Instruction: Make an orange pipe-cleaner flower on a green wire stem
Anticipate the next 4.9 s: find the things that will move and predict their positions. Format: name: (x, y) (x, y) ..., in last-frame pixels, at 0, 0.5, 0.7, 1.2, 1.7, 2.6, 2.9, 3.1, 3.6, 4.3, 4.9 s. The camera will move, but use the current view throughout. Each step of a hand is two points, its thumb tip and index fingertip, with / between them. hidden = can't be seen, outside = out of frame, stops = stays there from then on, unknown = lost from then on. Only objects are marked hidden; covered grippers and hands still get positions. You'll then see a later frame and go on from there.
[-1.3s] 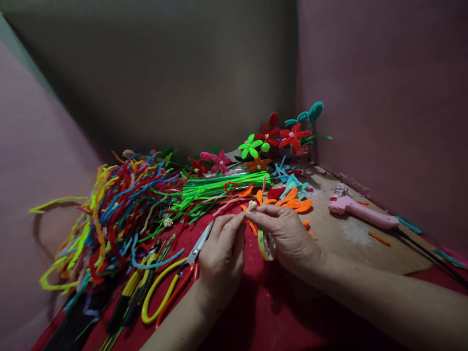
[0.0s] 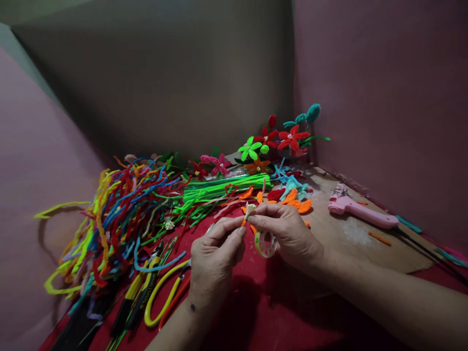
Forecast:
green wire stem with cream stamens: (244, 221) (248, 223) (246, 222) (245, 222) (246, 228) (243, 224) (244, 226) (245, 230) (245, 226) (246, 231) (246, 225)
small roll of tape: (266, 243) (267, 244) (265, 243) (262, 242) (265, 247) (264, 246) (258, 243) (257, 244) (257, 241) (260, 246) (264, 245)
left hand: (245, 228)/(246, 220) (249, 229)/(249, 224) (248, 228)/(250, 222) (247, 226)/(249, 223) (248, 233)/(246, 242) (240, 231)/(242, 232) (245, 228)/(244, 238) (245, 231)/(242, 241) (246, 234)/(248, 233) (248, 232)/(248, 242) (246, 229)/(246, 236)
right hand: (249, 216)/(250, 220) (251, 219)/(252, 223) (251, 217)/(250, 223) (247, 219)/(245, 221) (249, 229)/(250, 229) (243, 234)/(247, 230) (245, 231)/(247, 227) (246, 231)/(244, 229) (246, 226)/(247, 225) (250, 233)/(246, 232) (244, 234)/(246, 225)

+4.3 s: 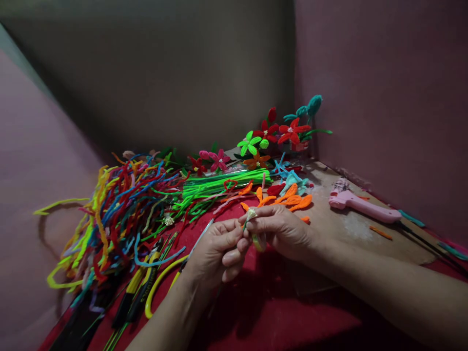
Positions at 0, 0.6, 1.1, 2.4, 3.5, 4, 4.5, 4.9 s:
small roll of tape: (258, 241) (262, 240) (265, 236) (268, 230) stops
left hand: (246, 228)/(246, 237) (244, 224)/(244, 232) (246, 229)/(246, 234) (251, 226)/(254, 235) (248, 226)/(246, 223) (246, 223)/(244, 236) (248, 228)/(249, 225) (247, 225)/(244, 232)
right hand: (248, 228)/(244, 227) (241, 229)/(244, 220) (246, 224)/(242, 223) (249, 222)/(251, 222) (248, 219)/(249, 216) (247, 221)/(246, 217) (246, 220)/(248, 217) (246, 221)/(245, 219)

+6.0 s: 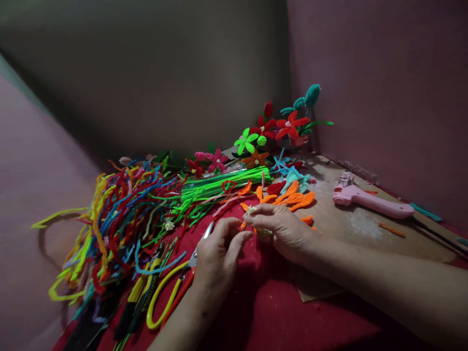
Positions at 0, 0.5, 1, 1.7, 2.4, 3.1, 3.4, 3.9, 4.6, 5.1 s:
green wire stem with cream stamens: (244, 224) (242, 223) (243, 223) (245, 220) (245, 222) (245, 222) (238, 228) (238, 235) (239, 243) (220, 271)
small roll of tape: (263, 233) (260, 236) hidden hidden (271, 234) (266, 240) (266, 248) (269, 252) (264, 251) (264, 251)
scissors with yellow and red handles: (184, 272) (184, 272) (184, 272) (184, 272) (184, 272) (184, 272) (184, 272) (184, 272) (184, 272) (174, 274)
left hand: (248, 231)/(247, 230) (245, 228)/(246, 239) (245, 228)/(245, 238) (251, 230)/(249, 233) (249, 228)/(252, 236) (250, 233)/(250, 235) (240, 231)/(241, 246) (243, 237)/(243, 250) (238, 241)/(240, 247) (182, 273)/(181, 267)
right hand: (246, 221)/(248, 218) (244, 226)/(244, 222) (246, 228)/(245, 228) (248, 221)/(248, 223) (248, 223)/(247, 224) (245, 224)/(245, 228) (241, 233)/(247, 247) (246, 241)/(254, 250) (243, 235)/(250, 250) (243, 236)/(249, 255)

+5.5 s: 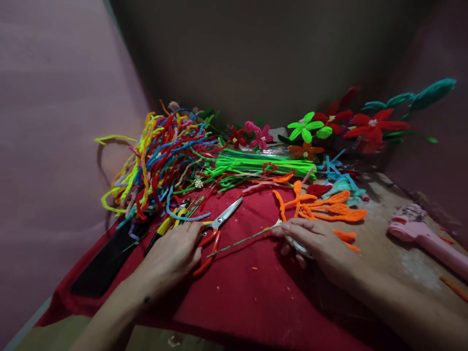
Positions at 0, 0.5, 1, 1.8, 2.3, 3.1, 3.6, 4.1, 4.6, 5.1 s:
green wire stem with cream stamens: (245, 240) (249, 241) (251, 239) (250, 238) (253, 237) (253, 236) (243, 248) stops
small roll of tape: (298, 246) (301, 245) (304, 245) (303, 243) (304, 243) (304, 243) (304, 244) (307, 243) (305, 258) (316, 277)
scissors with yellow and red handles: (205, 226) (200, 221) (221, 271) (239, 280) (241, 270) (238, 270) (224, 240) (215, 221) (213, 225) (213, 225)
right hand: (281, 222)/(275, 238) (286, 222)/(278, 237) (288, 223)/(281, 236) (287, 223)/(281, 235) (289, 224)/(284, 237) (290, 226)/(286, 238) (289, 224)/(279, 235) (291, 225)/(280, 234) (294, 240)/(282, 243) (305, 271)/(287, 262)

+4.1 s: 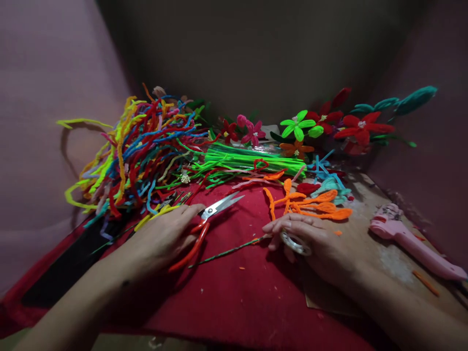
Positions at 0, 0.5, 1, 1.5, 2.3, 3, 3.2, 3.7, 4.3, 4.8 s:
green wire stem with cream stamens: (228, 253) (228, 253) (228, 253) (228, 253) (256, 250) (278, 262) (285, 269) (297, 273) (304, 286) (304, 282)
small roll of tape: (295, 243) (294, 258) (301, 275) (310, 295) (342, 300) hidden hidden hidden hidden hidden
left hand: (194, 228)/(205, 212) (271, 241)/(269, 229) (288, 250)/(288, 262) (311, 281)/(303, 293) (253, 254)/(249, 260) (264, 268)/(263, 273) (271, 279)/(268, 289) (295, 281)/(284, 297) (302, 289)/(299, 309) (306, 281)/(304, 284)
right hand: (280, 225)/(269, 233) (284, 241)/(271, 244) (293, 274)/(276, 264) (310, 306)/(313, 261) (333, 299)/(335, 277) (314, 252)/(303, 248) (318, 253)/(314, 262) (331, 259)/(325, 261) (339, 265)/(333, 275) (321, 254)/(324, 277)

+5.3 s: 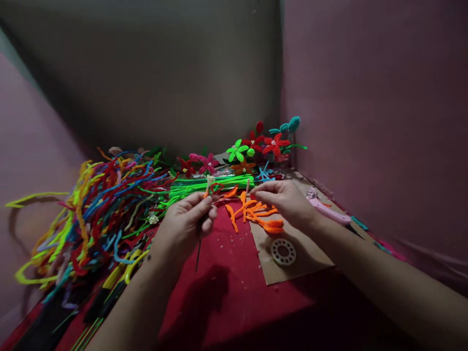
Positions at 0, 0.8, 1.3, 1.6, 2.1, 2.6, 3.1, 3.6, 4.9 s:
green wire stem with cream stamens: (203, 219) (198, 202) (202, 206) (202, 205) (201, 205) (211, 203) (225, 210) (227, 213) (213, 209)
orange pipe-cleaner petal: (232, 216) (224, 212) (218, 198) (215, 203) (214, 203) (221, 201) (236, 207) (240, 210) (230, 200)
pink hot glue gun: (328, 212) (328, 212) (328, 212) (328, 212) (328, 212) (328, 212) (328, 212) (328, 212) (326, 201)
left hand: (216, 200)/(217, 199) (209, 201)/(208, 205) (221, 204)/(219, 207) (225, 208)/(220, 211) (224, 205)/(218, 209) (230, 211)/(227, 219) (237, 219)/(238, 226) (237, 222)/(237, 224) (232, 212)/(228, 213)
right hand: (253, 195)/(249, 198) (234, 215)/(236, 217) (227, 215)/(234, 219) (227, 220)/(230, 227) (224, 217)/(229, 227) (229, 208)/(232, 212) (236, 202)/(239, 207) (239, 204)/(241, 204) (329, 207)/(310, 209)

